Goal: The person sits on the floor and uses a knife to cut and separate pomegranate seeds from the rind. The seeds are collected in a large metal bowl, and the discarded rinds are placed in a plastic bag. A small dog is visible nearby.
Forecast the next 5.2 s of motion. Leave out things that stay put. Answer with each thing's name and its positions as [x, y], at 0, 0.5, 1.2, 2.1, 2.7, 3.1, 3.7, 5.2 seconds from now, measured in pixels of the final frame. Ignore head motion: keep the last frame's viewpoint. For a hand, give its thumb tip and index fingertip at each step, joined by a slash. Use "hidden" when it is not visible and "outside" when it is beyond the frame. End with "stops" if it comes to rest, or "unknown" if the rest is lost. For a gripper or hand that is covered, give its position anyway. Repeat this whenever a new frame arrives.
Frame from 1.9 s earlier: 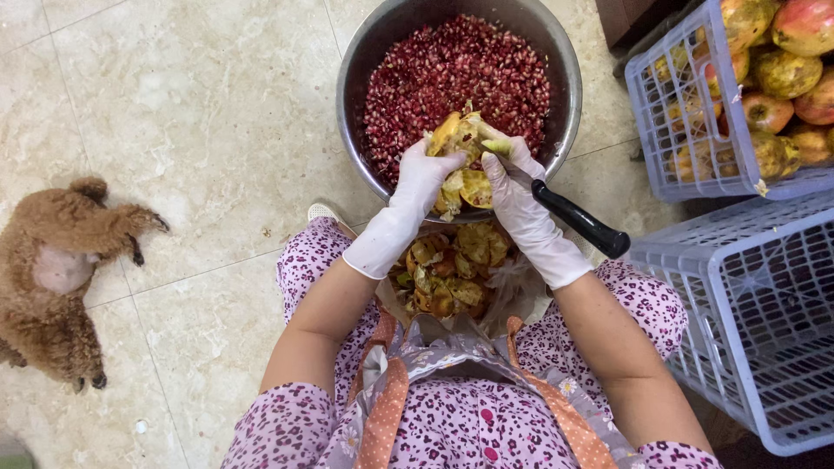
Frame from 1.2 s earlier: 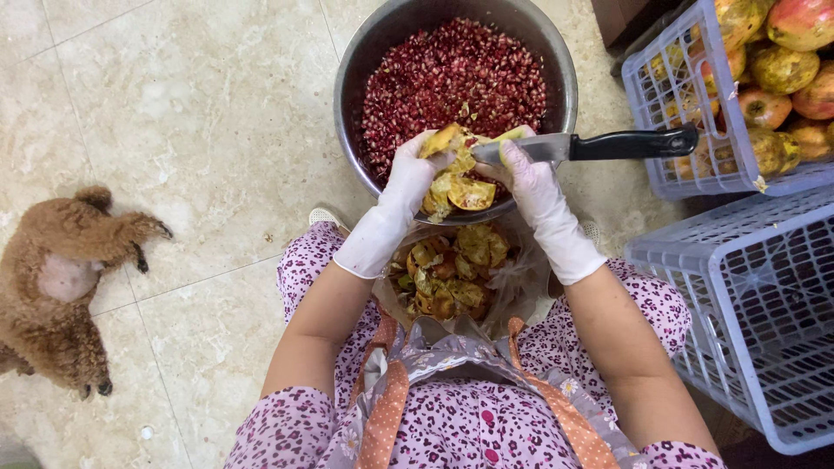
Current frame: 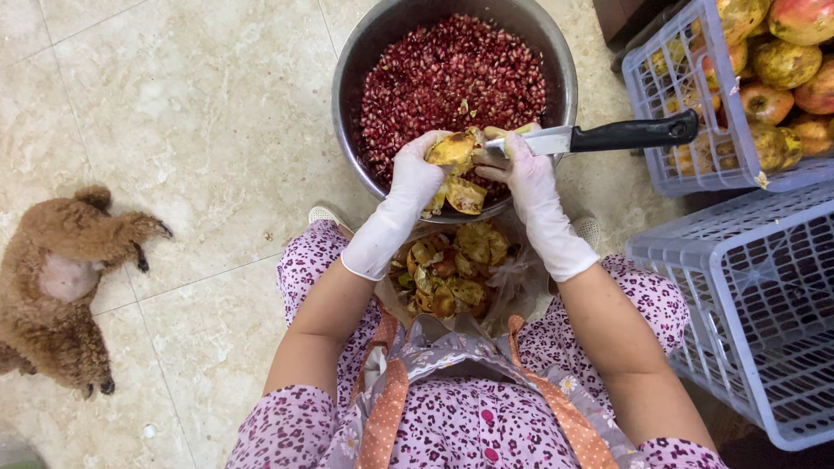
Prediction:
black-handled knife: [586, 138] [575, 139] [579, 161] [594, 168] [572, 199] [554, 194] [620, 155] [566, 202]
opened pomegranate rind: [455, 167] [459, 170] [461, 171] [464, 179] [457, 184] [452, 188] [423, 184] hidden
left hand: [458, 160]/[458, 140] [467, 166]/[466, 144] [435, 116]/[461, 128] [449, 135]/[460, 130] [444, 136]/[449, 138] [448, 140]/[451, 143] [406, 156]/[410, 165] [435, 157]/[435, 155]
right hand: [516, 138]/[509, 139] [503, 142]/[496, 146] [512, 125]/[514, 117] [515, 137]/[506, 131] [486, 160]/[480, 149] [471, 167]/[467, 156] [547, 118]/[542, 118] [573, 124]/[551, 128]

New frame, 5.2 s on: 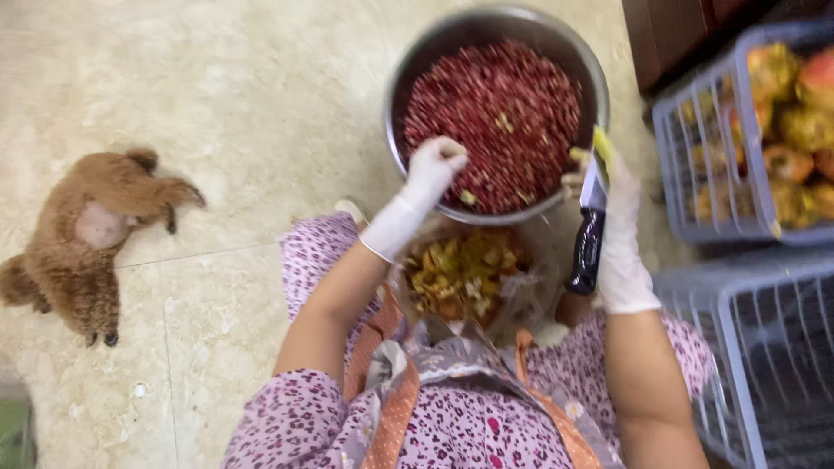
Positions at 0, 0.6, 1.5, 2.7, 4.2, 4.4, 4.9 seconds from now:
black-handled knife: [592, 219] [552, 174] [591, 193] [544, 192] [557, 203] [556, 205] [562, 201]
left hand: [464, 159]/[464, 158] [462, 162]/[471, 154] [483, 145]/[490, 137] [515, 169]/[515, 172] [493, 133]/[500, 121] [496, 147]/[494, 138] [519, 176]/[521, 176]
right hand: [608, 141]/[585, 143] [560, 123]/[573, 87] [589, 161]/[637, 103] [519, 173]/[524, 165] [533, 175]/[533, 162] [535, 177]/[532, 164] [541, 175]/[546, 153]

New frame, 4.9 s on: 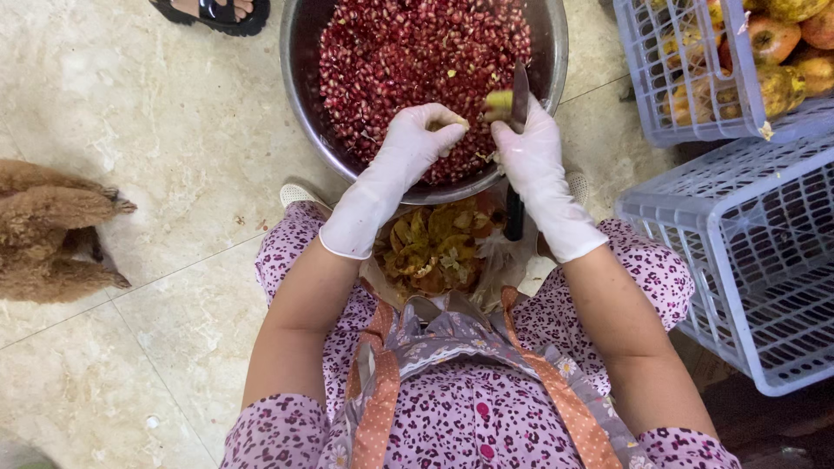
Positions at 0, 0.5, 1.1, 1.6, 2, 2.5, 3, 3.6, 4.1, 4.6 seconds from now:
black-handled knife: [517, 150] [478, 130] [474, 127] [526, 91] [487, 116] [524, 158] [533, 165] [532, 156] [532, 153] [531, 162]
left hand: [466, 131]/[468, 130] [459, 233]/[467, 215] [451, 63]/[450, 59] [458, 139]/[461, 132] [483, 260]/[492, 239] [485, 235]/[485, 227] [335, 136]/[327, 110] [339, 116]/[341, 111] [347, 125]/[349, 124] [361, 117]/[361, 113]
right hand: [490, 126]/[491, 98] [485, 154]/[493, 137] [494, 150]/[499, 137] [506, 130]/[512, 121] [500, 140]/[505, 134] [492, 156]/[490, 149] [489, 141]/[491, 139] [494, 131]/[492, 127] stops

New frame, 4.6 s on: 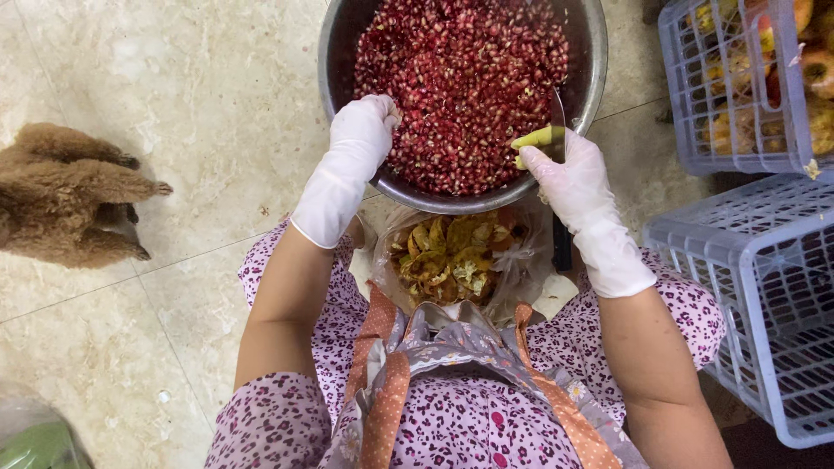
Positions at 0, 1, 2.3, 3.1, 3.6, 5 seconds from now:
left hand: [392, 121]/[392, 117] [417, 129]/[416, 125] [455, 116]/[452, 111] [467, 148]/[463, 138] [470, 145]/[476, 143] [417, 96]/[423, 91]

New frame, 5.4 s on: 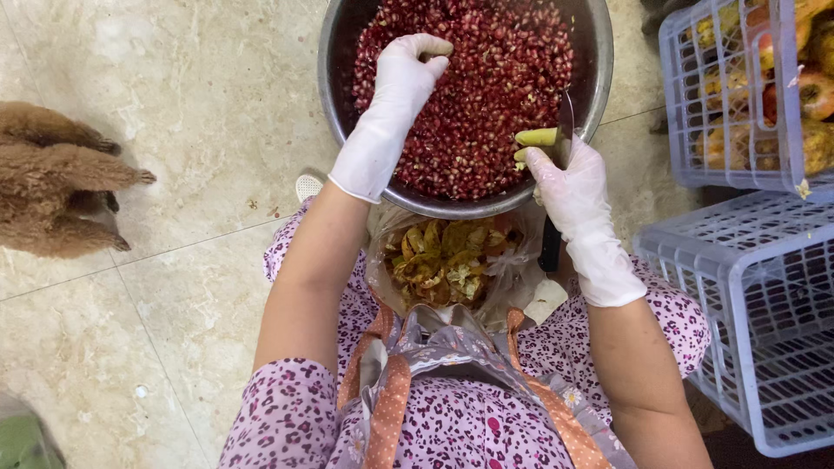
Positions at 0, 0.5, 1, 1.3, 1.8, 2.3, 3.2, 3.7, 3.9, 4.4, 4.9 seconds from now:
left hand: [448, 58]/[450, 44] [448, 98]/[446, 92] [444, 63]/[446, 57] [453, 60]/[454, 51] [438, 77]/[446, 72] [469, 250]/[465, 255] [455, 138]/[469, 104] [414, 121]/[408, 101] [420, 157]/[412, 150] [422, 101]/[416, 94] [415, 107]/[427, 96]

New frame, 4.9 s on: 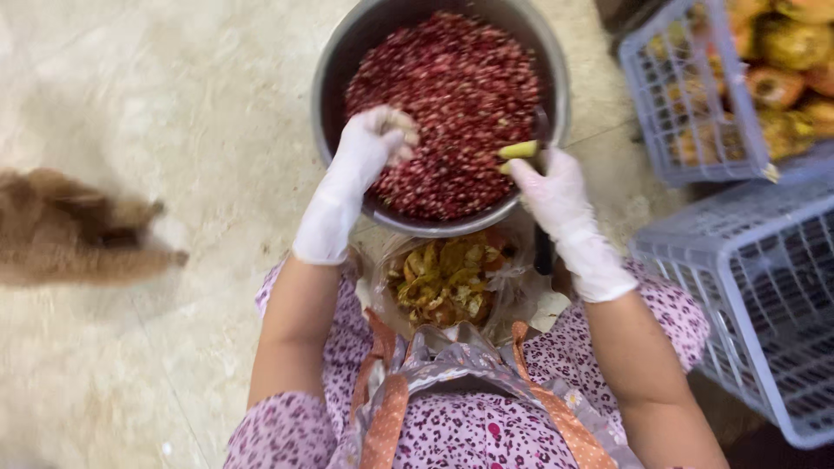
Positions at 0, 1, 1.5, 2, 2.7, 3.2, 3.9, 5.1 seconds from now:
black-handled knife: [542, 193] hidden hidden [664, 208] [493, 251] [511, 251] [521, 230] [519, 229]
brownish-yellow whole pomegranate: [777, 133] [763, 131] [769, 126] [673, 107] [432, 144] [430, 160] [442, 156] [453, 157]
left hand: [403, 133]/[413, 123] [489, 249]/[501, 238] [494, 241]/[506, 228] [482, 179]/[502, 156] [399, 131]/[436, 122] [435, 170]/[419, 117] [452, 180]/[417, 118] [460, 178]/[422, 116]
right hand: [512, 163]/[503, 152] [721, 93]/[770, 107] [732, 109]/[794, 103] [682, 88]/[657, 79] [472, 212]/[476, 156] [479, 201]/[479, 153] [480, 193]/[479, 139] [483, 181]/[477, 147]

